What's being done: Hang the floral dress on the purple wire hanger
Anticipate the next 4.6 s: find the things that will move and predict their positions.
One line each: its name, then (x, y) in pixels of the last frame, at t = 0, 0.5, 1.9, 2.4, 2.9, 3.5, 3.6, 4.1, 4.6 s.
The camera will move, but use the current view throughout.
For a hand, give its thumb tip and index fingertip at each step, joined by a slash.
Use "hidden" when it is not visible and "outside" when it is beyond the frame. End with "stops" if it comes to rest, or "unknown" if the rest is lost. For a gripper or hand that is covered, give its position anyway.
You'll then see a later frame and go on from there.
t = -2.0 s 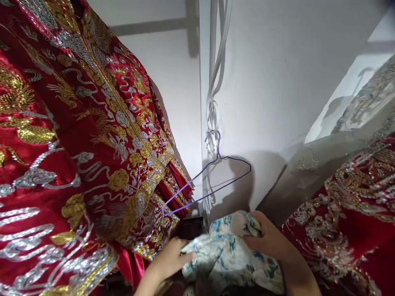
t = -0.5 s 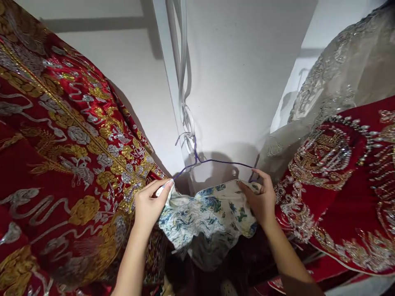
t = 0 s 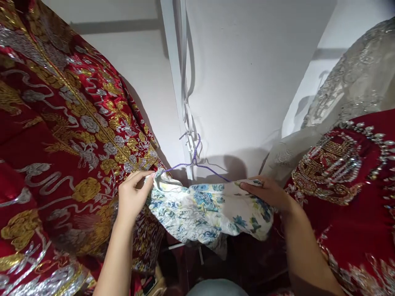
white and blue floral dress: (207, 214) (201, 209) hidden (176, 230) (177, 224) (190, 236) (196, 231) (198, 200) (188, 206)
left hand: (155, 176)/(157, 174) (151, 182)/(143, 174) unknown
right hand: (238, 184)/(241, 193) (236, 182)/(227, 178) unknown

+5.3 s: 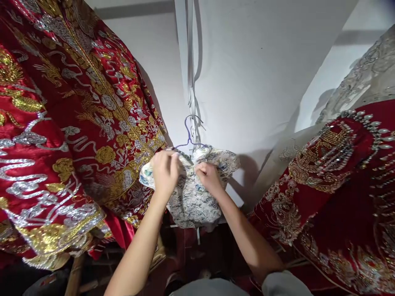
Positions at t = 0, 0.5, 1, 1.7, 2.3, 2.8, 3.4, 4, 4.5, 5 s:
white and blue floral dress: (191, 187) (190, 194) (195, 220) (192, 221) (184, 211) (182, 210) (185, 205) (172, 204) (168, 210) (184, 211)
purple wire hanger: (190, 146) (190, 146) (190, 146) (190, 146) (190, 146) (190, 146) (190, 146) (186, 155) (185, 155) (194, 156)
left hand: (175, 157)/(175, 158) (154, 184)/(154, 183) (195, 206)/(196, 213) (170, 221)/(170, 227) (150, 203)/(153, 208) (146, 180)/(143, 185) (135, 176)/(138, 177) (137, 168)/(140, 155) (157, 167)/(162, 158) (165, 158)/(168, 162)
right hand: (196, 170)/(199, 175) (195, 198)/(197, 202) unknown

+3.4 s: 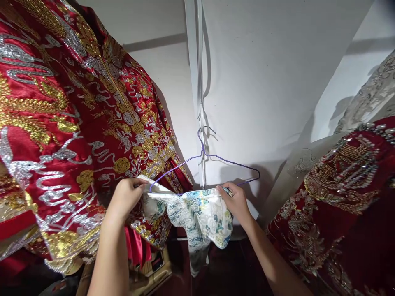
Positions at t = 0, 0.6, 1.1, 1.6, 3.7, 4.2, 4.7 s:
white and blue floral dress: (194, 217) (182, 215) (178, 221) (194, 223) hidden (206, 223) (199, 219)
purple wire hanger: (204, 167) (197, 167) (197, 166) (204, 167) hidden (226, 167) (206, 165)
left hand: (148, 185)/(151, 186) (150, 177)/(153, 165) (168, 177)/(174, 168) (176, 168)/(178, 172) unknown
right hand: (219, 187)/(221, 194) (213, 185)/(217, 194) (210, 187)/(217, 199) (218, 203)/(218, 190) (225, 204)/(217, 196) (285, 191)/(278, 190) (263, 192)/(257, 189)

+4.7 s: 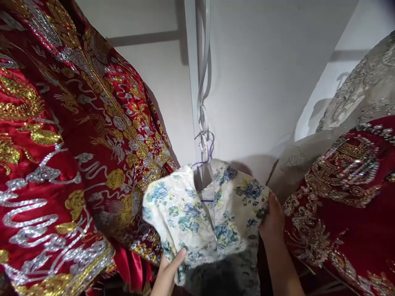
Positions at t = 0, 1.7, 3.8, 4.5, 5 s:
white and blue floral dress: (207, 229) (199, 219) (204, 204) (233, 235) (230, 242)
left hand: (180, 245)/(179, 237) (189, 236)/(182, 230) (157, 187)/(160, 192) (221, 216)/(222, 221) (184, 200)/(168, 194)
right hand: (270, 193)/(261, 190) (208, 225)/(212, 233) (210, 211)/(214, 218) (222, 215)/(225, 226) (227, 209)/(228, 207)

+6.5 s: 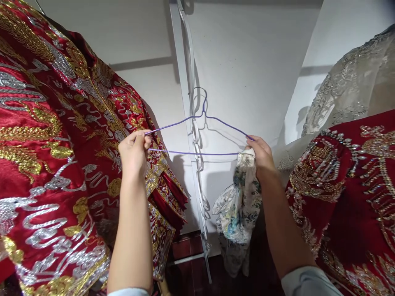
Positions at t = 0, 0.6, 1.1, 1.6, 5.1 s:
white and blue floral dress: (238, 210) (236, 233) (215, 232) (194, 205) hidden
purple wire hanger: (202, 130) (198, 143) (198, 143) (198, 143) hidden
left hand: (146, 133)/(152, 132) (197, 200)/(195, 190) (187, 228)/(182, 236) (149, 185)/(150, 191) unknown
right hand: (248, 140)/(248, 138) (227, 202)/(223, 174) (221, 175)/(219, 168) (231, 161)/(243, 173) (222, 212)/(219, 221)

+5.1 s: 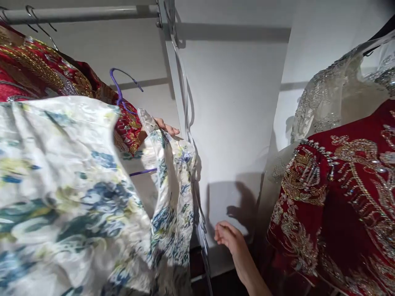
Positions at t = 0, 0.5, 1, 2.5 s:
white and blue floral dress: hidden (181, 214) (194, 219) (210, 201)
right hand: (219, 222)/(216, 232) (225, 223)/(224, 236) (213, 216)/(213, 231) (207, 216)/(208, 222)

